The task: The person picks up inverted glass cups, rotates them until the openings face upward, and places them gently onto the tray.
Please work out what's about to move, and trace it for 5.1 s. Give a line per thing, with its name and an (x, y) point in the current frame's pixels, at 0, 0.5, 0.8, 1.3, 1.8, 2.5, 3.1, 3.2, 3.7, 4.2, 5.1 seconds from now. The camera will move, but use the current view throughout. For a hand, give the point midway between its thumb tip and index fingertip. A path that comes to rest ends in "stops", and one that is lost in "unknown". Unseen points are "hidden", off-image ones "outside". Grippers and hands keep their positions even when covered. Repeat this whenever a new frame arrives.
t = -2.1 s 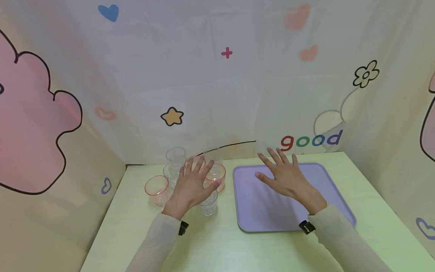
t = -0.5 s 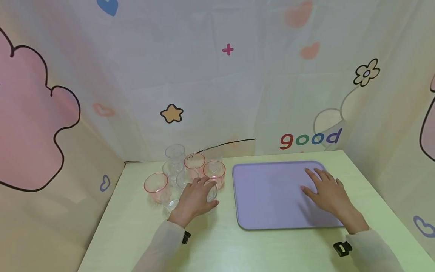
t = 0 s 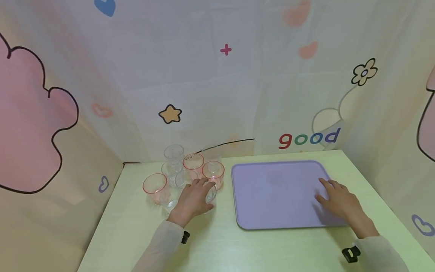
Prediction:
clear glass cup: (209, 198) (209, 198) (209, 199) (209, 199) (210, 199) (210, 198) (210, 190) (210, 189) (213, 182) (215, 176) (221, 172)
left hand: (217, 190) (215, 191) (216, 191) (215, 191) (216, 192) (216, 190) (216, 183) (217, 181) (218, 175) (218, 171) (219, 169)
right hand: (313, 184) (324, 190) (333, 193) (337, 192) (335, 191) (333, 191) (333, 191) (333, 190) (332, 191) (333, 190) (314, 177)

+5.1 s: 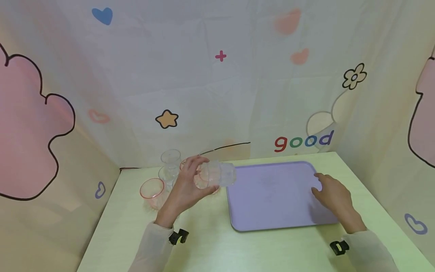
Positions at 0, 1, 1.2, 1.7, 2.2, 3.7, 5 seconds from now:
clear glass cup: (217, 175) (224, 169) (226, 168) (229, 166) (230, 166) (244, 156) (242, 162)
left hand: (216, 171) (217, 166) (219, 165) (221, 165) (223, 163) (221, 174) (231, 197)
right hand: (309, 179) (257, 161) (249, 160) (239, 161) (238, 159) (246, 151) (242, 155)

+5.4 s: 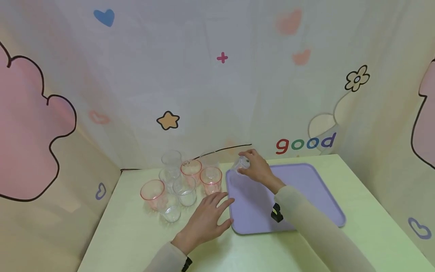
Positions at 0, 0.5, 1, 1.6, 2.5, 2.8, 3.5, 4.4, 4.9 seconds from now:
left hand: (234, 204) (237, 207) (238, 209) (237, 209) (228, 199) (223, 194) (208, 192) (188, 200) (185, 204)
right hand: (239, 160) (238, 164) (236, 165) (232, 165) (237, 162) (240, 168) (244, 183) (236, 195) (231, 200)

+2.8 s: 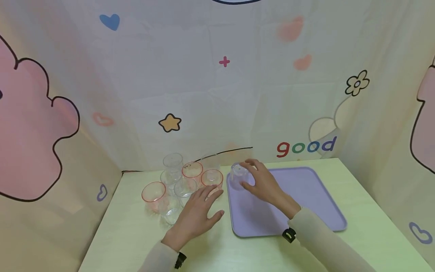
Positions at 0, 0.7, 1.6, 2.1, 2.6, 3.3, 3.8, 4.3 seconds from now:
clear glass cup: (169, 211) (169, 211) (169, 211) (169, 211) (176, 212) (175, 212) (176, 210) (179, 203)
left hand: (224, 196) (210, 194) (189, 202) (186, 206) (185, 204) (185, 205) (186, 202) (188, 193)
right hand: (241, 171) (246, 186) (237, 198) (232, 202) (231, 203) (227, 203) (223, 201) (221, 193)

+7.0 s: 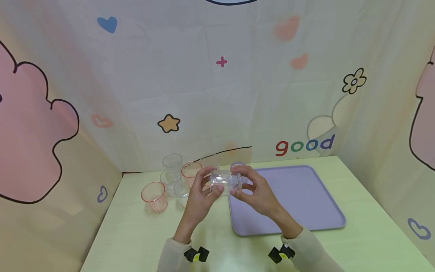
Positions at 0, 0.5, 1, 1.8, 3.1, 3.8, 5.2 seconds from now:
clear glass cup: (226, 181) (227, 181) (235, 179) (244, 180) (242, 186) (241, 188) (240, 191)
left hand: (221, 174) (222, 176) (216, 178) (207, 183) (221, 199) (221, 200) (213, 191)
right hand: (232, 178) (234, 178) (241, 175) (247, 175) (241, 183) stops

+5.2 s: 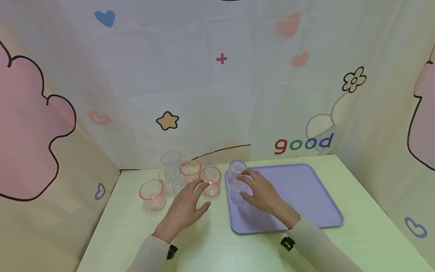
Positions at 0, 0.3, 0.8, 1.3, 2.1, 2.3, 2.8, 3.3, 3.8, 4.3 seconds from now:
clear glass cup: (181, 187) (181, 187) (181, 187) (181, 187) (181, 187) (181, 187) (187, 191) (187, 193) stops
left hand: (212, 189) (207, 186) (200, 183) (198, 182) (199, 181) (199, 182) stops
right hand: (240, 183) (241, 185) (240, 188) (238, 190) (233, 194) (233, 195) (232, 196) (231, 196) (228, 195) (225, 193)

